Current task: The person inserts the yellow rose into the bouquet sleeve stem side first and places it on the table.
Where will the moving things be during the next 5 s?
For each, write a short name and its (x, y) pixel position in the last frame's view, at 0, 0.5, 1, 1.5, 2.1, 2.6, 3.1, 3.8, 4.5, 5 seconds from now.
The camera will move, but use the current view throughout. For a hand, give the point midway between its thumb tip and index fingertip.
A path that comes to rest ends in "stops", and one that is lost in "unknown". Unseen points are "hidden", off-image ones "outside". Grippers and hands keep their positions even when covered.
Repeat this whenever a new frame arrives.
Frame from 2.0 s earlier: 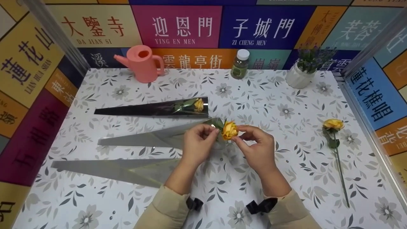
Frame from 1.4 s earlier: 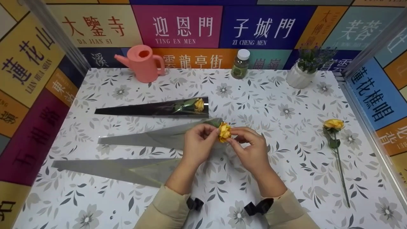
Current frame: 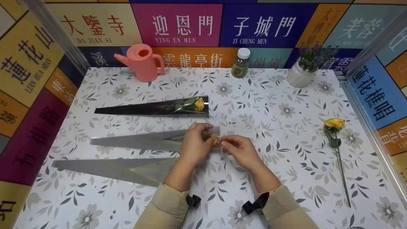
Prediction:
yellow rose: (214, 139) (209, 142) (203, 137) (199, 131) stops
grey translucent bouquet sleeve: (160, 141) (157, 141) (153, 138) (150, 132) stops
grey translucent bouquet sleeve: (127, 170) (127, 170) (127, 170) (127, 170) (127, 170) (127, 171) (135, 167) (142, 166) (154, 160) (156, 161)
left hand: (217, 129) (201, 137) (192, 133) (188, 126) (184, 140) (174, 165) (182, 165) (191, 163) (205, 159) (212, 155)
right hand: (226, 138) (221, 145) (219, 143) (218, 141) (221, 140) (226, 141) (222, 151) (221, 160) (221, 158) (224, 158)

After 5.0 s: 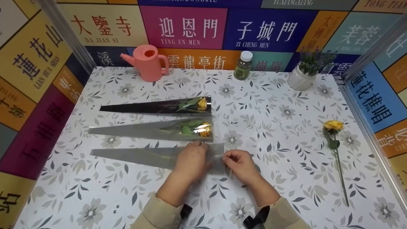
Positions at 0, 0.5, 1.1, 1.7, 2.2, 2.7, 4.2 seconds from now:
grey translucent bouquet sleeve: (161, 157) (162, 157) (165, 157) (165, 159) (164, 165) (166, 157) (166, 157)
left hand: (214, 153) (220, 152) (227, 151) (217, 149) (216, 157) (220, 154) (221, 151)
right hand: (226, 156) (225, 156) (228, 158) (229, 156) (229, 156) (230, 152) (344, 145)

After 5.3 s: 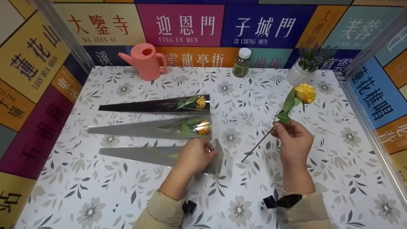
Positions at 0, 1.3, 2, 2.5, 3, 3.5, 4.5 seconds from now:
yellow rose: (287, 111) (256, 133) (246, 136) (244, 133) (244, 136) (236, 142) (228, 144)
left hand: (220, 150) (218, 140) (220, 138) stops
right hand: (281, 119) (244, 134) (237, 138) (255, 133) (267, 128) (258, 133) (245, 137)

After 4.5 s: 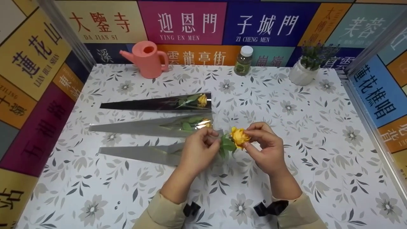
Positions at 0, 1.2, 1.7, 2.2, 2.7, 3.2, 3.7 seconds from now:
grey translucent bouquet sleeve: (164, 155) (163, 154) (163, 153) (162, 155) (159, 160) (158, 158) (155, 156)
yellow rose: (230, 142) (225, 147) (224, 147) (223, 149) (218, 161) (207, 158) (202, 156)
left hand: (222, 135) (224, 135) (224, 135) (225, 136) (225, 138) (191, 155) (182, 149)
right hand: (247, 136) (234, 146) (230, 146) (233, 143) (227, 151) (227, 150) (221, 151)

